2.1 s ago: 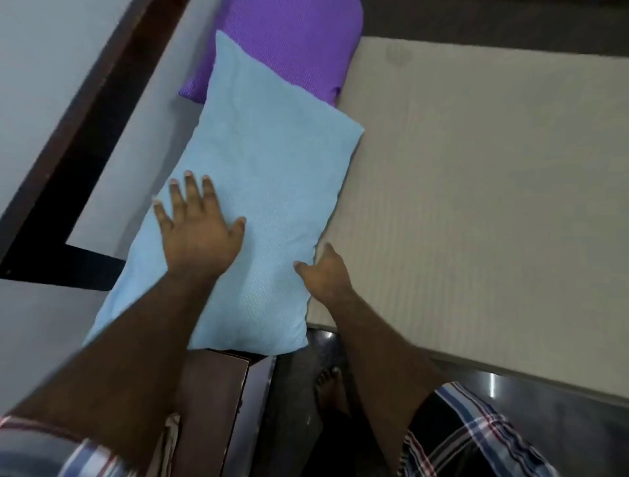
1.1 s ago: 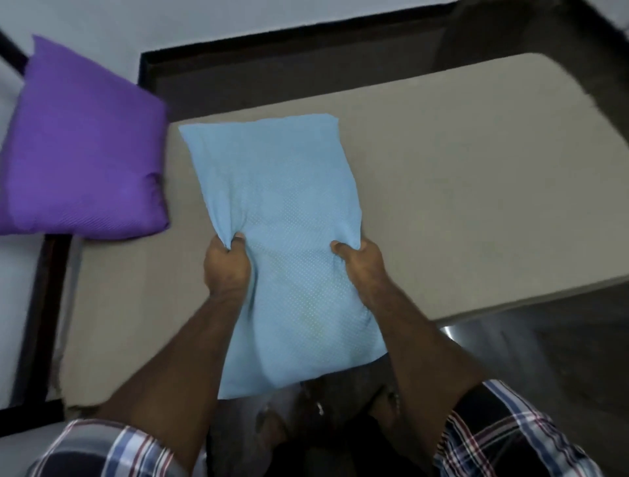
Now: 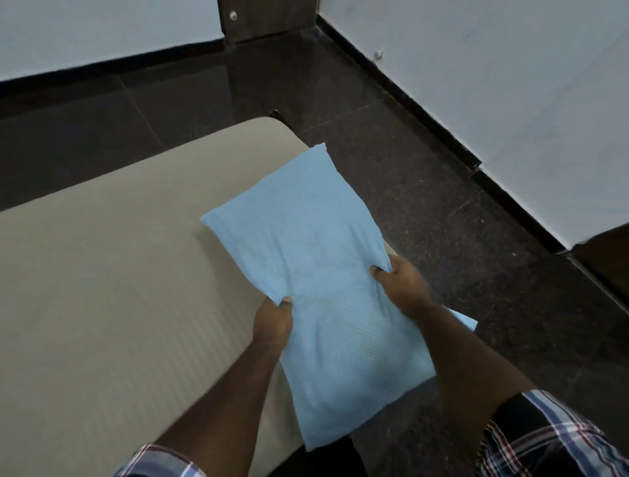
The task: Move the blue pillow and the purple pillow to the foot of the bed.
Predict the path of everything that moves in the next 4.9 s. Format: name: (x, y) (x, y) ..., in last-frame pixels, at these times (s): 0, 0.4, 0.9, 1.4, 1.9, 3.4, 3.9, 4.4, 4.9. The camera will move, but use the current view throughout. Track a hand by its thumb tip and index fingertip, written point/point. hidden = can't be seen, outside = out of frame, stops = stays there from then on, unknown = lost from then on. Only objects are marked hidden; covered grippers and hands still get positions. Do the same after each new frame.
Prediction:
light blue pillow: (326, 285) (347, 288) stops
left hand: (285, 298)/(278, 300) (327, 308)/(310, 283) (235, 344)/(207, 317) outside outside unknown
right hand: (373, 266)/(378, 259) (370, 298)/(376, 267) (274, 329)/(263, 286) outside outside outside unknown

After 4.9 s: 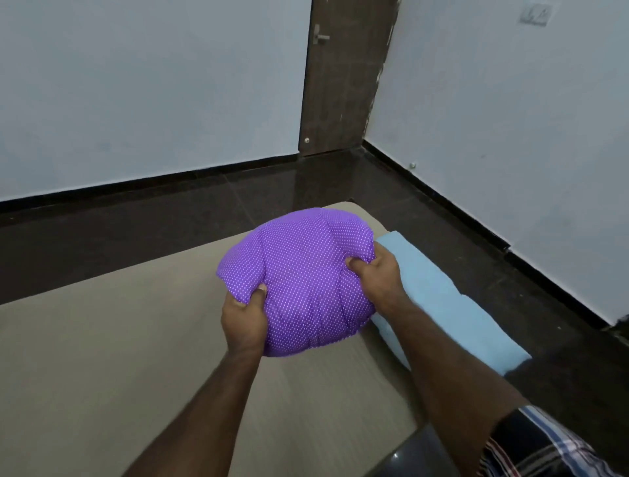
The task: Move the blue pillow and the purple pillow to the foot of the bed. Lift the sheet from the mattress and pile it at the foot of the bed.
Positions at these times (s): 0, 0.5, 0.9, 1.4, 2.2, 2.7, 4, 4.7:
purple polka-dot pillow: (300, 275) (362, 226) (359, 241) (348, 244) stops
beige bed sheet: (147, 364) (147, 364) (147, 364) (147, 364) (147, 364) (147, 364) outside (213, 338)
left hand: (259, 283)/(247, 276) (357, 219)/(335, 222) (381, 281)/(360, 263) (335, 295)/(317, 272) outside outside outside outside
right hand: (349, 253)/(356, 242) (411, 194)/(427, 182) (399, 259)/(402, 241) (354, 289)/(351, 263) outside outside outside outside

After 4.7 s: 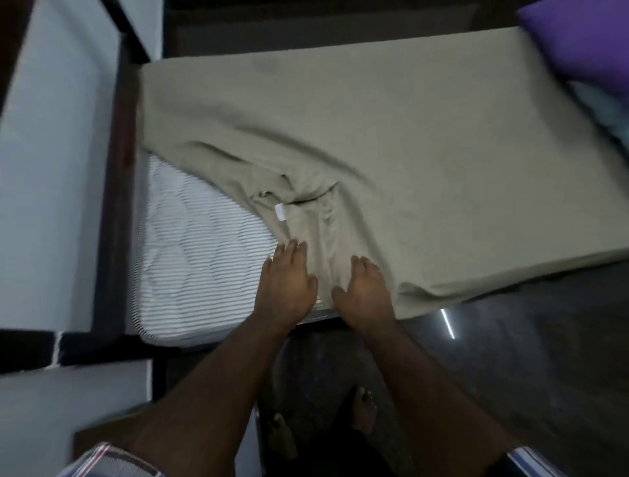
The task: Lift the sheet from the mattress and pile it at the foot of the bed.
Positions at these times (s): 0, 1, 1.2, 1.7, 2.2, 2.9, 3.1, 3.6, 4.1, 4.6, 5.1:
light blue pillow: (607, 113) (607, 113) (607, 113) outside outside stops
beige bed sheet: (413, 162) (413, 162) (413, 162) (413, 162) (413, 162) outside outside outside outside (578, 53) (578, 53)
left hand: (311, 279)/(299, 248) outside outside outside outside outside outside outside outside outside outside
right hand: (337, 290)/(357, 259) outside outside unknown

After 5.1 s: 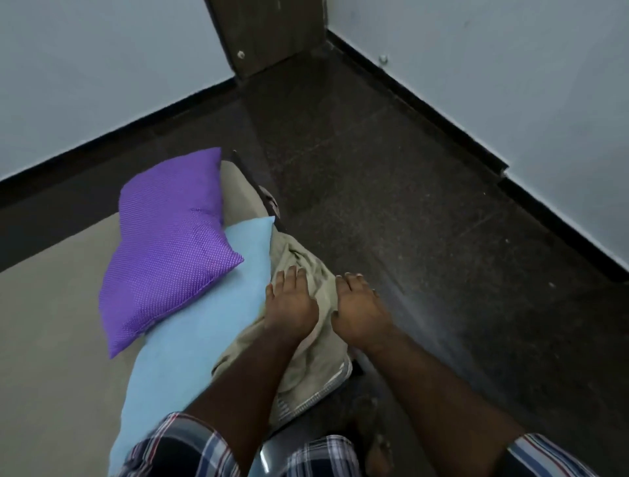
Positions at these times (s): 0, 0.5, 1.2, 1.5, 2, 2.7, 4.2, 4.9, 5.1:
purple polka-dot pillow: (167, 246) (167, 246) (167, 246) (167, 246) (140, 262) (122, 308) stops
beige bed sheet: (54, 344) (54, 344) (54, 344) (54, 344) (54, 344) (65, 224) (8, 259) outside outside
left hand: (311, 295)/(299, 267) (304, 197)/(283, 180) (234, 162)/(213, 163) (200, 182)/(184, 181) (138, 223)/(122, 218) (209, 154)/(210, 167) (181, 185)/(177, 197) (159, 157)/(135, 169) (150, 149)/(132, 161)
right hand: (332, 308)/(340, 274) (307, 195)/(307, 176) (247, 151)/(236, 147) (198, 159)/(194, 152) (171, 195)/(174, 196) (216, 152)/(214, 156) (204, 174)/(201, 180) (155, 145)/(136, 150) (138, 126)/(116, 134)

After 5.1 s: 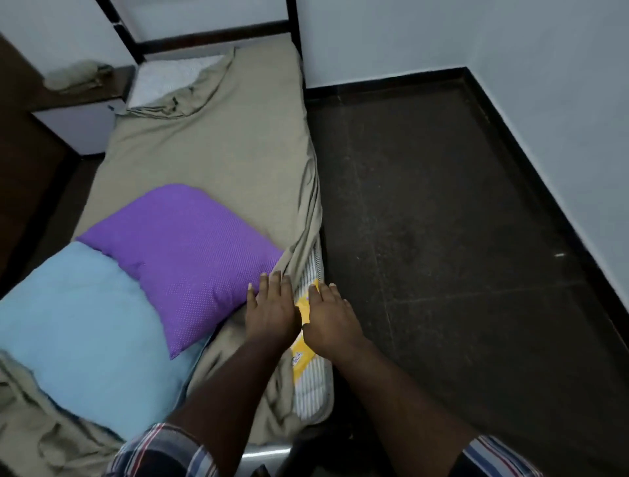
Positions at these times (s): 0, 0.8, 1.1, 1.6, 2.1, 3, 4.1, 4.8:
beige bed sheet: (211, 162) (211, 162) (211, 162) (211, 162) (211, 162) (220, 91) (219, 166) (195, 166)
left hand: (290, 320)/(281, 292) (329, 124)/(316, 107) (323, 75)/(310, 58) (306, 23)/(296, 14) (297, 38)/(291, 41) (271, 1)/(270, 8) (289, 91)/(279, 105) (289, 140)/(271, 155)
right hand: (307, 318)/(313, 282) (340, 120)/(339, 102) (331, 70)/(332, 57) (315, 19)/(315, 13) (303, 31)/(303, 33) (272, 5)/(270, 10) (296, 90)/(295, 96) (233, 83)/(232, 81)

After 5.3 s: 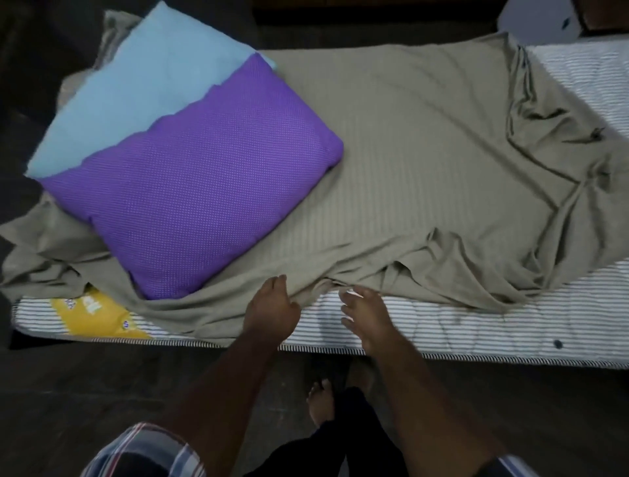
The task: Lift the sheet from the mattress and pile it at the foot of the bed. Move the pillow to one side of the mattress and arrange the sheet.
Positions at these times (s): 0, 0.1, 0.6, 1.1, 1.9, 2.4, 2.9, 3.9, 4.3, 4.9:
light blue pillow: (147, 89) (147, 89) (147, 89) (147, 89) (147, 89) (147, 89) (147, 89) (147, 89) (147, 89) (265, 123)
purple polka-dot pillow: (201, 177) (201, 177) (201, 177) (219, 188) (221, 164) (202, 129) (201, 126) (264, 163) (204, 108) (107, 171)
beige bed sheet: (393, 172) (393, 172) (393, 172) (393, 172) (393, 172) (393, 172) (294, 220) (220, 108) stops
left hand: (294, 301)/(281, 274) (283, 295)/(267, 270) (188, 236)/(187, 225) (56, 190)/(90, 200) (75, 187)/(124, 189) (92, 157)/(117, 171) (92, 175)/(98, 182) (136, 172)/(136, 179) (78, 184)/(67, 182) (108, 249)/(110, 264)
right hand: (338, 295)/(346, 288) (329, 288)/(335, 279) (235, 232)/(246, 235) (220, 190)/(224, 209) (221, 176)/(198, 173) (160, 241)/(163, 231) (181, 235)/(184, 235) (284, 173)/(274, 173) (154, 98)/(182, 59) (189, 188)/(221, 187)

